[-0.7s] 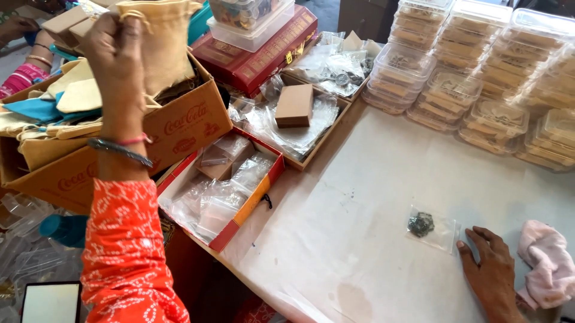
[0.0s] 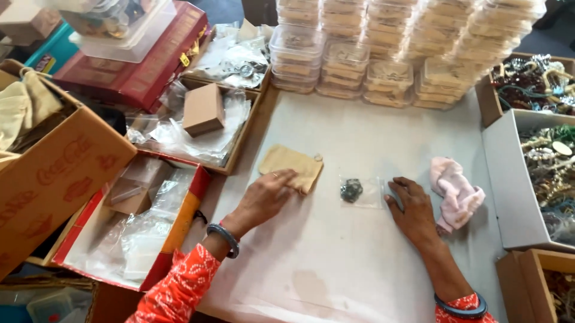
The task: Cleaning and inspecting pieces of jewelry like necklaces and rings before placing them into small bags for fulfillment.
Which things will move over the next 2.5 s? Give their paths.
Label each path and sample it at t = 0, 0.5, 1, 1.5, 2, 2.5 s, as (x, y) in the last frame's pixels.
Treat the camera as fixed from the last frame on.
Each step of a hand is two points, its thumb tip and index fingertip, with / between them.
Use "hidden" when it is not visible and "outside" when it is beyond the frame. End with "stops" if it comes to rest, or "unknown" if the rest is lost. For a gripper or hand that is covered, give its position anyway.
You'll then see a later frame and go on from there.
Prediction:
beige drawstring pouch: (292, 167) (292, 163) (301, 169) (315, 178) (320, 192) (318, 191)
left hand: (295, 194)/(299, 175) (316, 178)/(307, 170) (319, 173)/(313, 178) (310, 177)/(307, 178) (321, 230)/(328, 163) (326, 210)/(327, 170)
right hand: (388, 197)/(391, 184) (390, 198)/(392, 185) (349, 202)/(348, 187) (331, 201)/(328, 194) (330, 206)/(326, 199) (347, 194)/(344, 187)

